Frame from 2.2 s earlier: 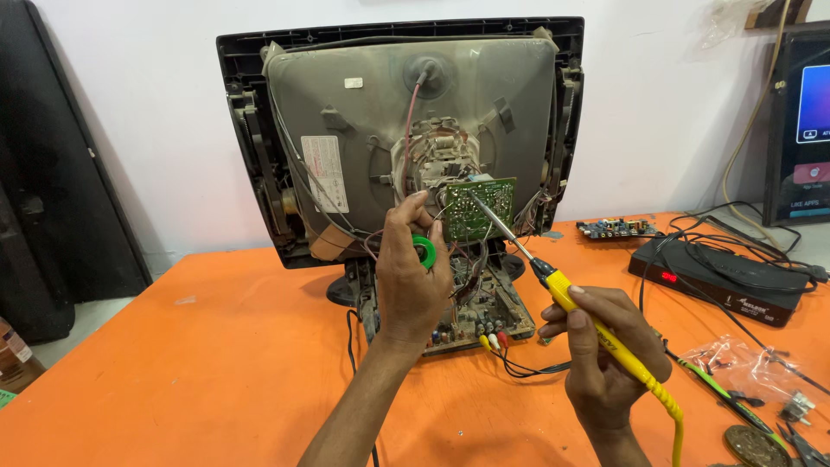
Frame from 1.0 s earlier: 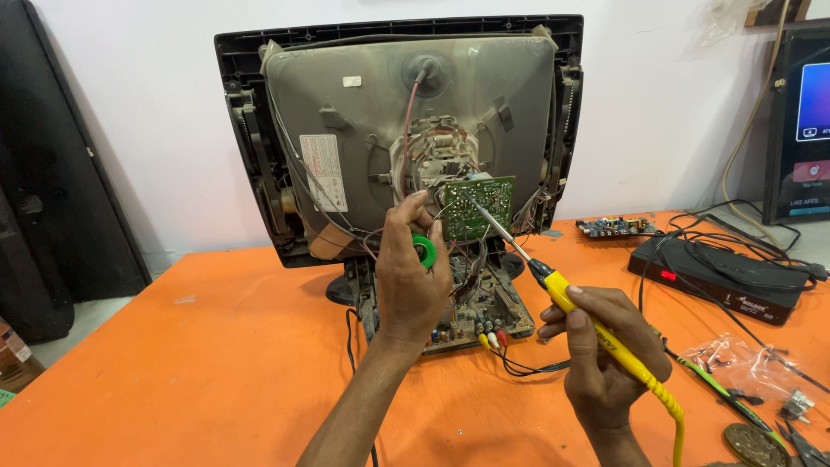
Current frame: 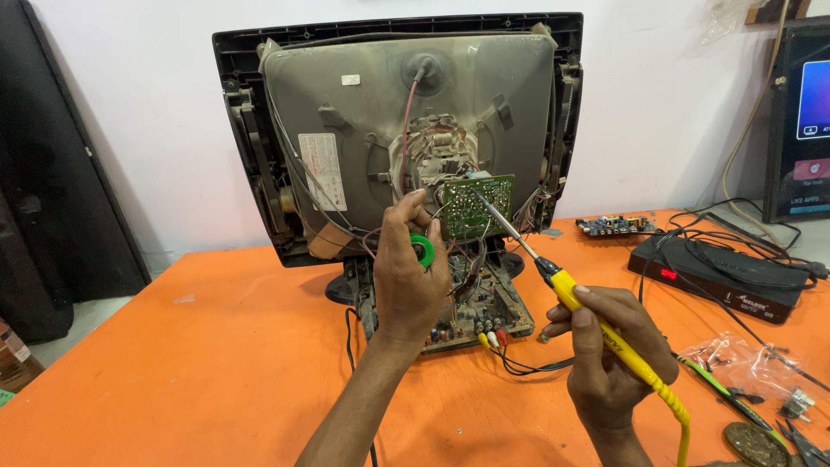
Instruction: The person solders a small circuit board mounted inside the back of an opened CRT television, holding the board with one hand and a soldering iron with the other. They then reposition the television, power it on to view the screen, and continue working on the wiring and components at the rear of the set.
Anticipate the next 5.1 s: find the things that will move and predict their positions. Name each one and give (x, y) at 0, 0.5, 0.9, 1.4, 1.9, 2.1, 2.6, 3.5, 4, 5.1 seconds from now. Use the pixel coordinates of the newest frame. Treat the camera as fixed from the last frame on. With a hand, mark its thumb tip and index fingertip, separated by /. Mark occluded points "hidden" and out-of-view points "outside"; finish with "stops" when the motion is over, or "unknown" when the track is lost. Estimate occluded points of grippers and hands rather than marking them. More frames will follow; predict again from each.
yellow soldering iron: (565, 288) (561, 288) (563, 289) (561, 289) (569, 291) (568, 290) (568, 288) (575, 287) stops
right hand: (586, 304)/(578, 290) (582, 306)/(574, 293) (583, 306)/(575, 292) (581, 308)/(575, 292) (591, 308)/(583, 295) (590, 308)/(582, 293) (590, 307)/(582, 293) (597, 305)/(589, 287) (605, 306)/(598, 287) (607, 304)/(599, 287)

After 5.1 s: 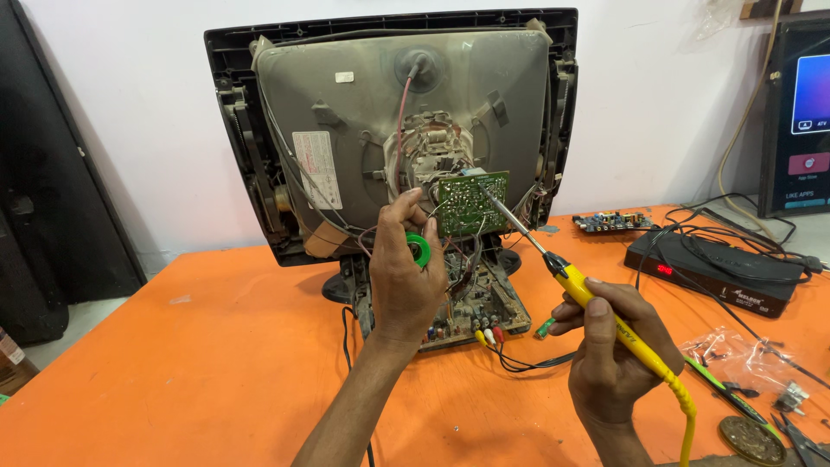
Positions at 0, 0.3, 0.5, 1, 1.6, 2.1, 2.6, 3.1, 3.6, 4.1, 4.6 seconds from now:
right hand: (600, 300)/(592, 283) (602, 300)/(594, 281) (602, 300)/(593, 283) (609, 302)/(602, 284) (590, 305)/(582, 289) (591, 304)/(583, 290) (611, 309)/(599, 298) (606, 303)/(597, 289) (613, 302)/(601, 287) (618, 305)/(603, 296) (610, 304)/(599, 291)

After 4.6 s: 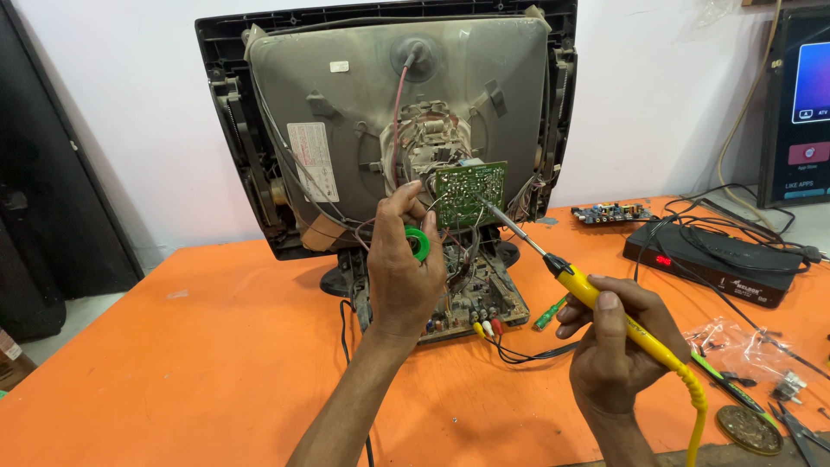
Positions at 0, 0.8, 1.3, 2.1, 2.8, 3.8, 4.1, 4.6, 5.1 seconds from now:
yellow soldering iron: (576, 282) (578, 284) (574, 284) (576, 284) (572, 290) (569, 293) (559, 297) (551, 298) (545, 295)
green solder wire spool: (414, 243) (413, 243) (412, 243) (411, 243) (415, 244) (407, 251) (398, 248) (401, 251) (406, 250)
left hand: (432, 218)/(416, 186) (431, 219)/(414, 185) (431, 220)/(414, 186) (429, 219)/(413, 184) (431, 219)/(417, 187) (429, 229)/(418, 196) (418, 224)/(399, 189) (422, 227)/(401, 190) (426, 229)/(408, 192)
right hand: (610, 295)/(598, 282) (612, 299)/(597, 289) (607, 298)/(598, 286) (609, 298)/(598, 285) (605, 303)/(593, 295) (602, 304)/(593, 294) (591, 307)/(581, 297) (583, 308)/(572, 297) (574, 303)/(565, 294)

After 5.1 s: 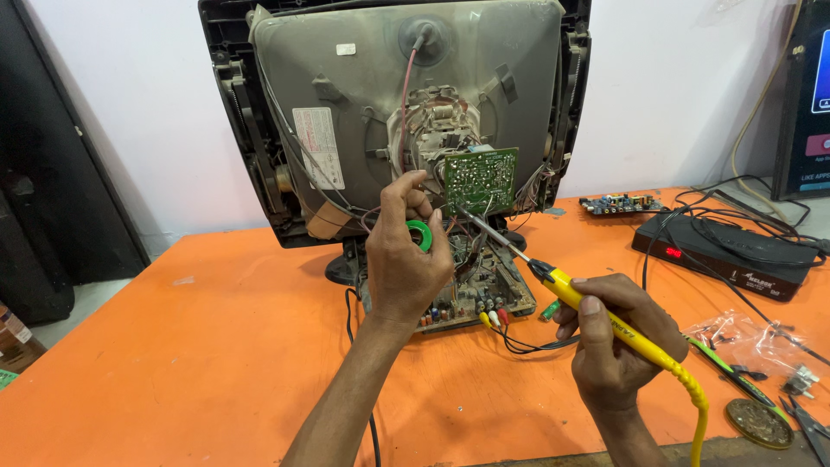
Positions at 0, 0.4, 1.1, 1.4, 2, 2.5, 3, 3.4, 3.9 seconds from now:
right hand: (592, 293)/(582, 283) (596, 294)/(584, 283) (607, 286)/(591, 279) (613, 281)/(597, 274) (618, 278)/(598, 273) (615, 279)/(596, 272) (612, 281)/(595, 275) stops

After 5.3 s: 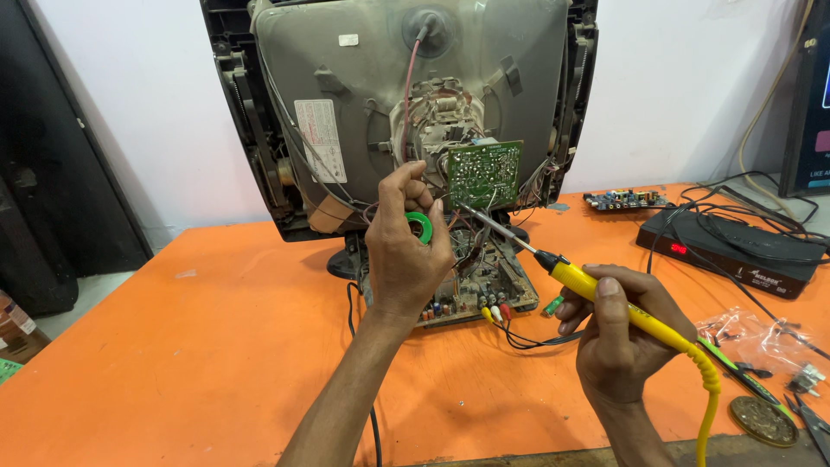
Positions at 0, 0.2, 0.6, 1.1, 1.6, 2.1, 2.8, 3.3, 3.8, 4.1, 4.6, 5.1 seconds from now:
right hand: (610, 281)/(594, 273) (611, 282)/(599, 274) (616, 283)/(604, 272) (610, 279)/(598, 267) (606, 282)/(594, 270) (612, 275)/(594, 267) (621, 277)/(602, 266) (598, 283)/(587, 269) stops

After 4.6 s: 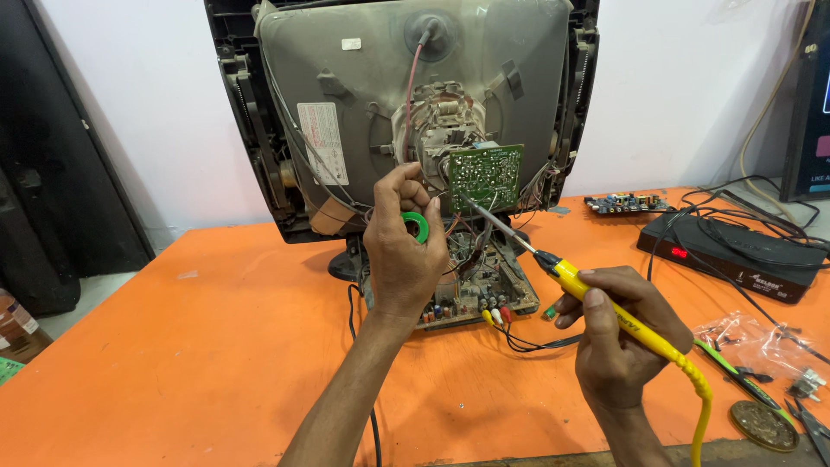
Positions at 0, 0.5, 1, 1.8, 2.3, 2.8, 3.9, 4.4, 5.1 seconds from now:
yellow soldering iron: (568, 276) (564, 272) (558, 272) (562, 271) (569, 271) (582, 273) (580, 264) (593, 252) (597, 253)
right hand: (596, 289)/(587, 276) (593, 286)/(584, 273) (581, 287)/(573, 275) (593, 280)/(583, 268) (608, 281)/(593, 267) (624, 283)/(608, 268) (618, 277)/(601, 261) (644, 254)/(603, 250) (650, 255)/(607, 251)

